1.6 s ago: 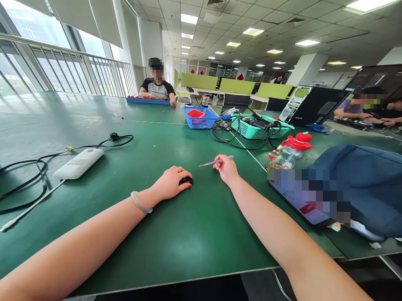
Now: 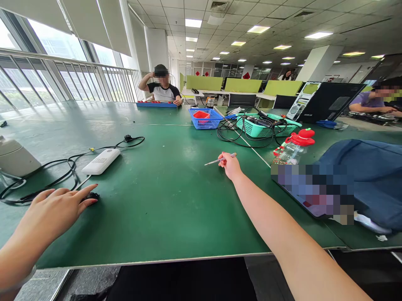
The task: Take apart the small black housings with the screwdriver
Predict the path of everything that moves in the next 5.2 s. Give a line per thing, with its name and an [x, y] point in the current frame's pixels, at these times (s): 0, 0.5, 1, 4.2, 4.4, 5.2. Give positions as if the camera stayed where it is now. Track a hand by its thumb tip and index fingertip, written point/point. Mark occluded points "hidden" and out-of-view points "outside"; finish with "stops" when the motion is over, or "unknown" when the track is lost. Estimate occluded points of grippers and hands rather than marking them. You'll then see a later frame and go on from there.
clear-handled screwdriver: [220, 160] [220, 160] [220, 160] [223, 160] [223, 159] [212, 164]
small black housing: hidden hidden hidden hidden [124, 184] [191, 176]
right hand: [221, 152]/[221, 159] [220, 152]/[220, 159] [220, 151]/[220, 159] [225, 150]/[224, 158] [224, 149]/[224, 158] [210, 158]/[213, 163]

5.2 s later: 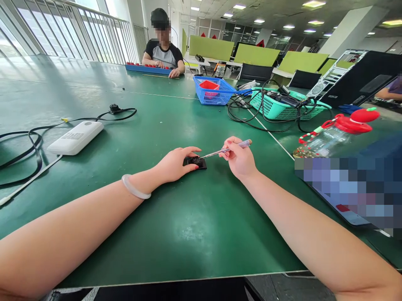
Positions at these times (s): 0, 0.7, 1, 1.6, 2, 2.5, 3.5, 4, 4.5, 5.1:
clear-handled screwdriver: [227, 150] [229, 149] [229, 150] [226, 145] [226, 145] [223, 146] [218, 151] [225, 152] [214, 163] [216, 158]
left hand: [198, 166]/[201, 152] [199, 165]/[203, 158] stops
right hand: [226, 141]/[228, 149] [228, 141]/[229, 149] [228, 142]/[228, 151] [225, 139]/[230, 135] [226, 139]/[238, 120] [230, 138]/[236, 123] [223, 141]/[226, 139] [232, 138]/[234, 130] [213, 167]/[211, 156] [215, 159]/[215, 146]

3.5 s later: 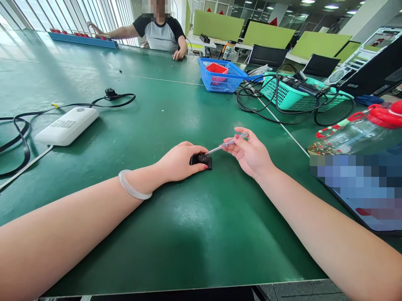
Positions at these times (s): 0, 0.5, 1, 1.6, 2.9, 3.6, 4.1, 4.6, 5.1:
clear-handled screwdriver: [227, 145] [236, 146] [227, 160] [229, 154] [225, 159] [224, 158] [236, 152] [231, 146] [254, 137]
left hand: [206, 167]/[209, 156] [206, 165]/[210, 155] [203, 166]/[210, 154] [204, 167]/[211, 153] [205, 168]/[209, 153] [205, 168]/[210, 153] [205, 167]/[210, 152] [205, 163]/[211, 148] [189, 146]/[196, 137]
right hand: [233, 134]/[237, 131] [245, 130]/[248, 121] [224, 164]/[225, 153] [227, 155]/[230, 140] [224, 164]/[226, 155] [224, 161]/[225, 154] [233, 157]/[241, 144] [228, 148]/[231, 133] [267, 130]/[276, 113]

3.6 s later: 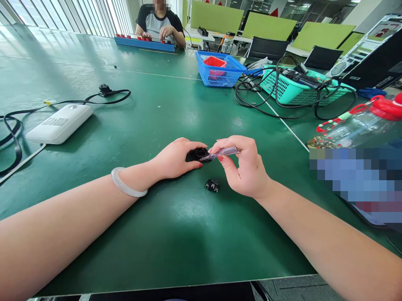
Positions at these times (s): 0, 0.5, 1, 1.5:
clear-handled screwdriver: [220, 153] [231, 147] [227, 141] [251, 131]
left hand: [201, 164]/[207, 149] [201, 163]/[207, 148] [201, 159]/[207, 144] [185, 142]/[192, 133]
right hand: [220, 157]/[220, 150] [229, 152]/[237, 138] [224, 143]/[227, 127] [264, 123]/[275, 105]

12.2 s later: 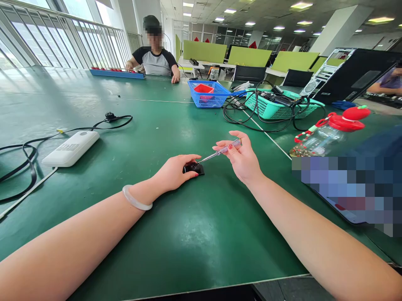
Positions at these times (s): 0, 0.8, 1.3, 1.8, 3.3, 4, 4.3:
clear-handled screwdriver: [220, 152] [220, 154] [218, 155] [218, 156] [219, 160] [212, 166] [214, 163]
right hand: [228, 143]/[230, 135] [225, 145]/[227, 140] [225, 147]/[226, 144] [225, 148]/[227, 145] [214, 162]/[216, 155] [209, 168]/[206, 162] [214, 164]/[210, 158]

